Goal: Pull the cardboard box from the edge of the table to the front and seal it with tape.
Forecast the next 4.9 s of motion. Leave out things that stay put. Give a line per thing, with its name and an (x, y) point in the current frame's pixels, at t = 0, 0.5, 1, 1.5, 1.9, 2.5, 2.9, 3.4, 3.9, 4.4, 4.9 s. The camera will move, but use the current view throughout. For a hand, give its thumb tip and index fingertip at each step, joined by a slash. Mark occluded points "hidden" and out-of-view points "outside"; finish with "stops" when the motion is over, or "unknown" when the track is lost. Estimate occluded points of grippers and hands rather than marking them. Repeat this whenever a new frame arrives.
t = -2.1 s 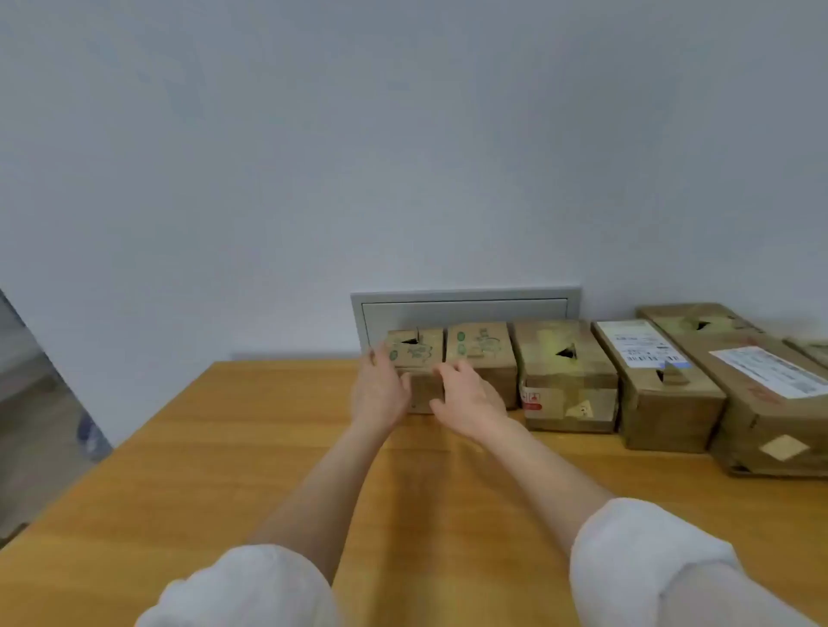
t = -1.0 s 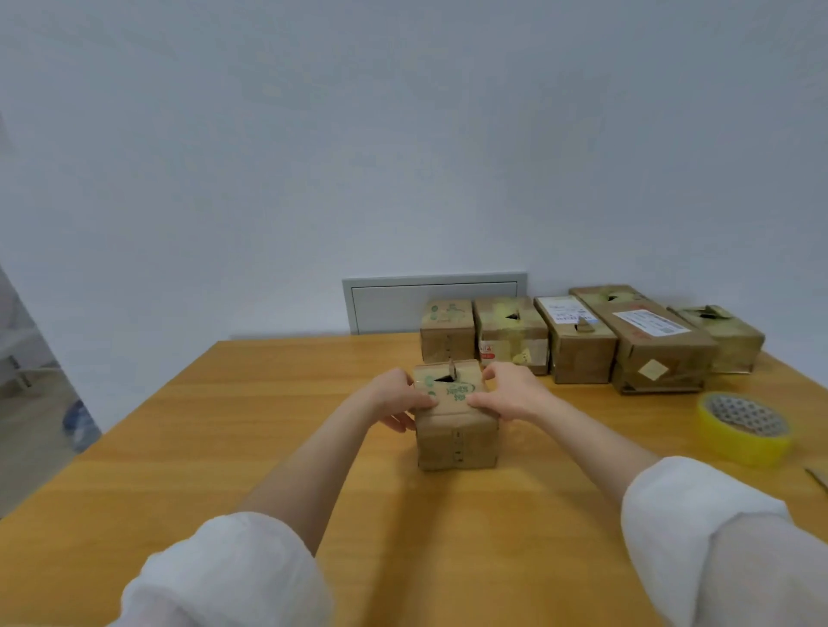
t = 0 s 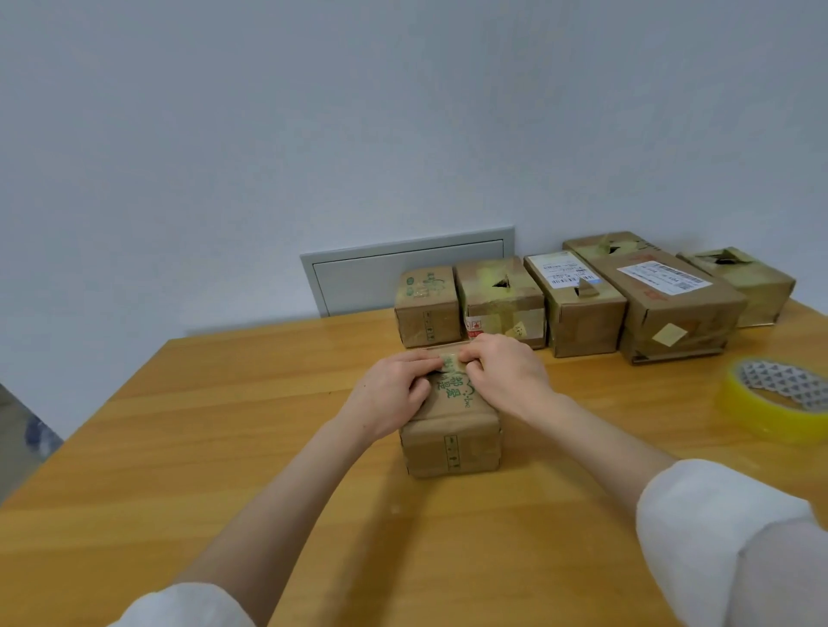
roll of yellowish packing tape: (780, 399) (780, 399) (780, 399) (780, 399) (780, 399) (780, 399) (780, 399) (780, 399) (780, 399) (780, 399) (664, 398)
left hand: (423, 372)/(441, 353) (441, 385)/(441, 356) (437, 388)/(431, 356) (437, 388)/(418, 351) (445, 387)/(443, 359) (423, 382)/(425, 348) (428, 383)/(434, 357) (406, 381)/(405, 346) (450, 362)/(442, 328) (630, 392)/(630, 343) (589, 371)/(598, 335)
right hand: (469, 350)/(456, 352) (468, 353)/(458, 353) (467, 355)/(456, 355) (468, 355)/(454, 353) (472, 360)/(456, 361) (446, 378)/(438, 344) (437, 378)/(430, 354) (458, 369)/(450, 344) (485, 369)/(478, 336) (689, 405)/(701, 345) (632, 395)/(615, 354)

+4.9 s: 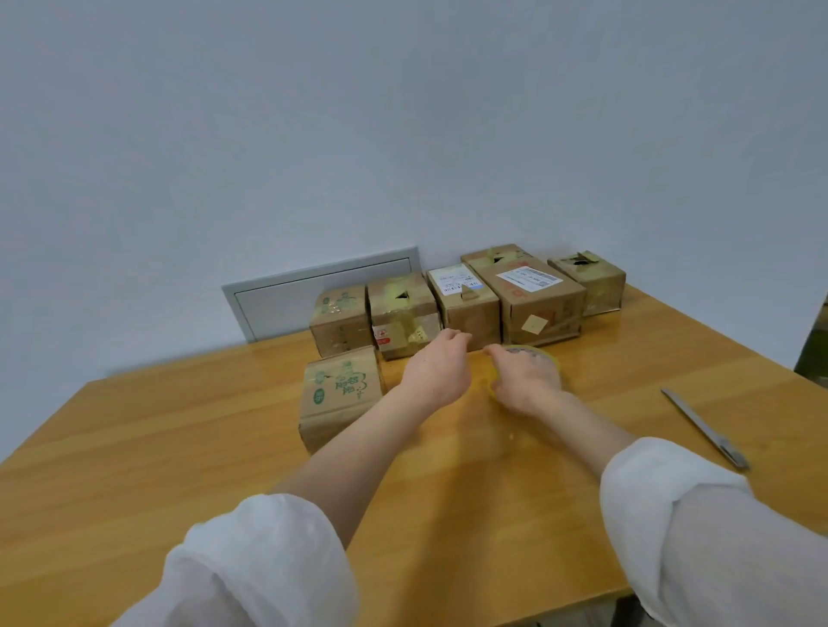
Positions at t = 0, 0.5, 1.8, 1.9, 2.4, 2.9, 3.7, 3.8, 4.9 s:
small cardboard box with green print: (342, 398) (342, 398) (342, 398) (342, 398) (342, 398) (342, 398) (342, 398) (342, 398) (280, 422)
roll of yellowish packing tape: (528, 375) (374, 338) (362, 328) (366, 328) (402, 330) (427, 329) (423, 369) (422, 373) (321, 353)
left hand: (457, 357)/(467, 328) (356, 320)/(361, 302) (335, 293)/(335, 300) (333, 296)/(331, 305) (289, 303)/(286, 317) (280, 306)/(280, 318) (291, 378)/(295, 387) (298, 382)/(299, 392) (287, 383)/(290, 383)
right hand: (499, 375)/(488, 344) (359, 328)/(356, 323) (330, 327)/(339, 331) (335, 315)/(351, 328) (372, 299)/(395, 321) (381, 307)/(413, 322) (379, 353)/(406, 352) (376, 359)/(405, 362) (295, 327)/(303, 321)

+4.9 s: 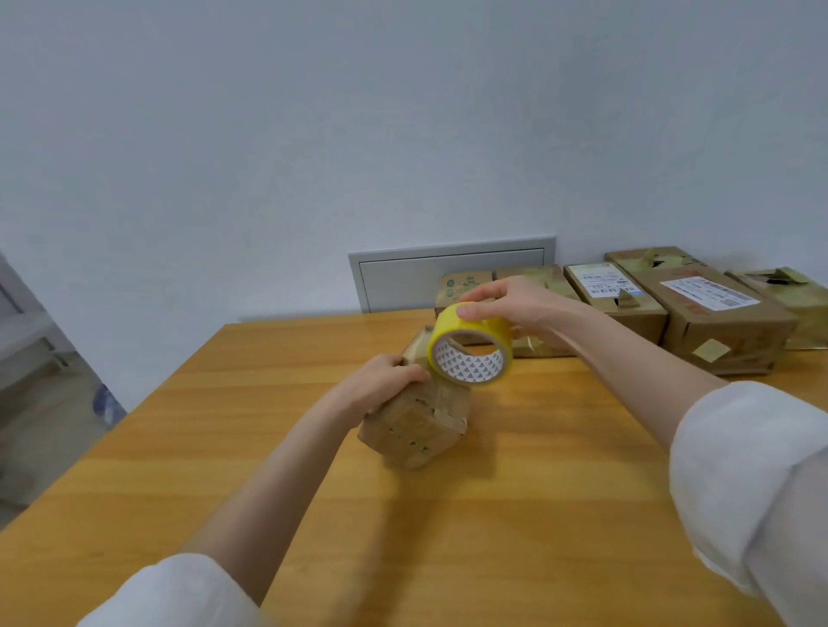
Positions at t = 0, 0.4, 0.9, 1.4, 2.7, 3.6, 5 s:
small cardboard box with green print: (417, 407) (403, 409) (410, 404) (413, 409) (396, 379) (419, 408) (428, 404)
roll of yellowish packing tape: (470, 344) (448, 344) (483, 389) (476, 406) (473, 373) (494, 408) (491, 359)
left hand: (429, 369)/(425, 368) (400, 367)/(404, 346) (385, 363)/(393, 356) (426, 413)/(429, 350) (379, 380)/(372, 347) (445, 403)/(422, 351) (422, 380)/(419, 361)
right hand: (450, 312)/(452, 306) (430, 299)/(439, 319) (441, 339)/(458, 367) (448, 364)/(455, 385) (449, 345)/(455, 358) (438, 391)/(463, 394) (467, 337)/(458, 313)

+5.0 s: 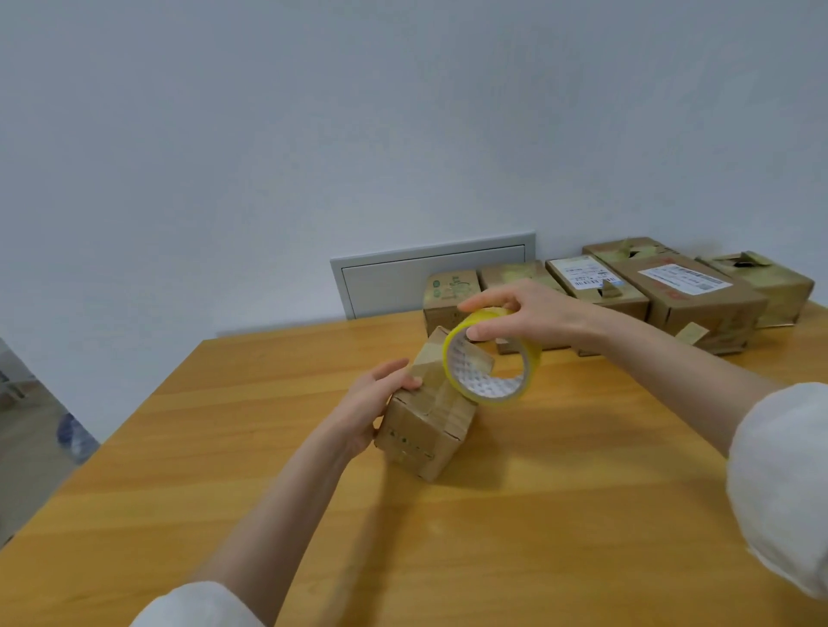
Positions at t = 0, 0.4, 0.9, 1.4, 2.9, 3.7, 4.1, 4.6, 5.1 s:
small cardboard box with green print: (428, 406) (418, 413) (423, 416) (422, 415) (431, 408) (437, 410) (446, 405) (435, 397) (430, 403)
roll of yellowish packing tape: (490, 356) (523, 403) (494, 413) (496, 412) (517, 407) (507, 379) (472, 332) (523, 390) (494, 387)
left hand: (421, 381)/(415, 363) (398, 393)/(407, 397) (448, 411)/(421, 354) (452, 414)/(422, 353) (405, 384)/(405, 358) (469, 405)/(439, 350) (443, 374)/(437, 356) (414, 380)/(423, 377) (450, 397)/(431, 350)
right hand: (465, 335)/(454, 312) (479, 388)/(464, 373) (467, 417)/(448, 375) (497, 420)/(467, 356) (485, 387)/(472, 374) (508, 384)/(502, 342) (482, 327)/(446, 289) (487, 380)/(473, 363) (460, 383)/(465, 344)

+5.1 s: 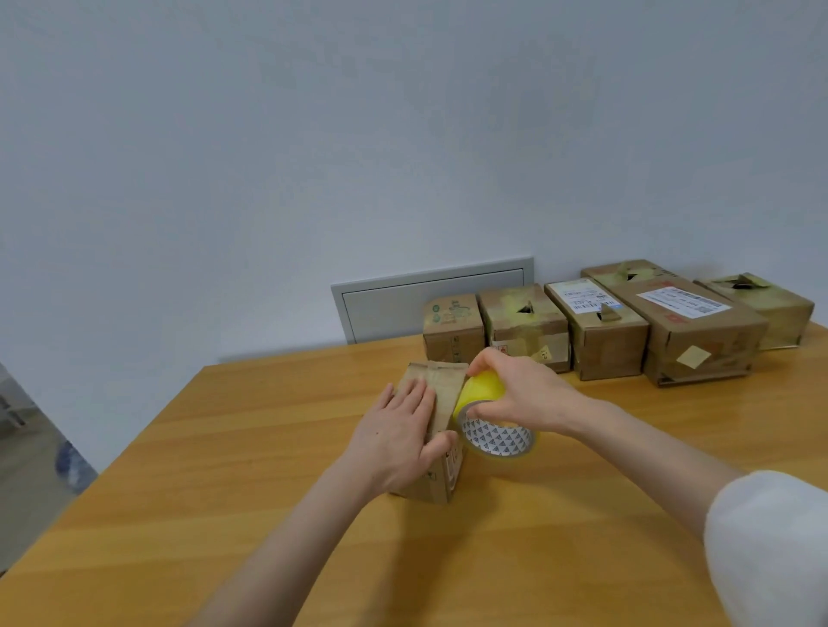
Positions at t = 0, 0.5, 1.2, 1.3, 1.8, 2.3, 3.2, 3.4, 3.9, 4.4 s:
small cardboard box with green print: (430, 432) (427, 432) (450, 426) (443, 430) (432, 427) (432, 431) (450, 418) (453, 426) (443, 420) (428, 429)
roll of yellowish packing tape: (494, 415) (494, 416) (459, 361) (468, 368) (529, 421) (519, 457) (512, 376) (490, 374) (540, 418) (503, 430)
left hand: (450, 426)/(430, 377) (454, 430)/(424, 375) (433, 396)/(432, 393) (423, 399)/(424, 400) (409, 406)/(407, 414) (420, 401)/(398, 359) (460, 393)/(436, 374) (444, 394)/(445, 392) (424, 401)/(430, 406) (457, 416)/(434, 370)
right hand: (459, 411)/(464, 370) (463, 415)/(468, 374) (460, 366)/(437, 311) (475, 367)/(443, 322) (495, 407)/(479, 389) (478, 446)/(461, 402) (508, 373)/(494, 316) (481, 362)/(460, 330) (501, 409)/(485, 386) (479, 428)/(458, 388)

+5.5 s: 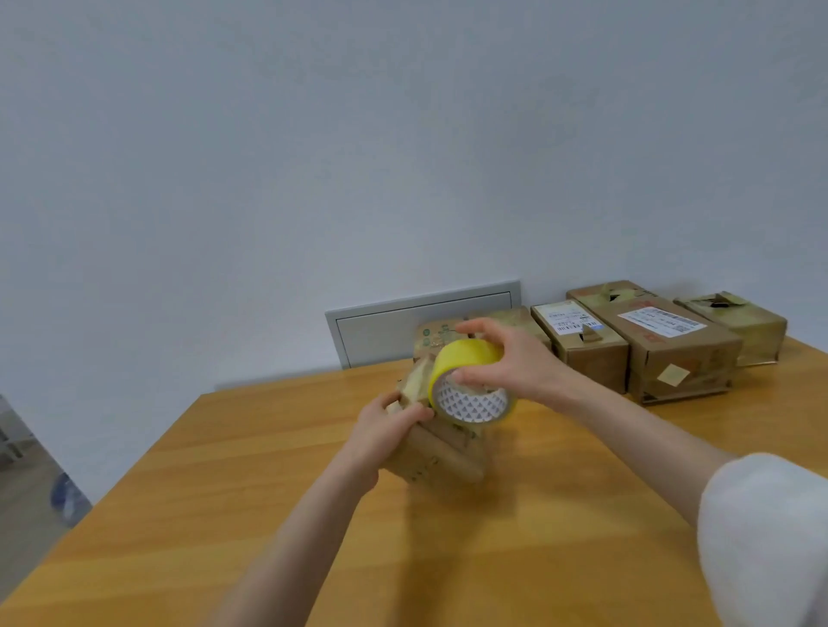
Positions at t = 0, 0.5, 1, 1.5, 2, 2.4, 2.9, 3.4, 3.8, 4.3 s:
small cardboard box with green print: (436, 433) (429, 439) (425, 445) (423, 448) (444, 437) (441, 453) (436, 444) (431, 448) (434, 447) (453, 450)
roll of yellowish packing tape: (472, 383) (522, 418) (501, 457) (493, 460) (484, 380) (461, 392) (521, 442) (495, 445) (497, 449) (457, 391)
left hand: (431, 409)/(410, 390) (410, 431)/(400, 415) (406, 431)/(386, 392) (447, 449)/(450, 407) (450, 410)/(431, 391) (430, 426)/(430, 413) (415, 429)/(424, 430) (458, 451)/(439, 395) (466, 455)/(443, 386) (434, 431)/(436, 422)
right hand: (449, 377)/(449, 329) (486, 417)/(465, 392) (465, 451)/(455, 419) (467, 454)/(449, 416) (480, 373)/(484, 323) (446, 375)/(435, 350) (483, 432)/(471, 410) (461, 439)/(458, 411) (461, 439)/(462, 411) (458, 393)/(437, 343)

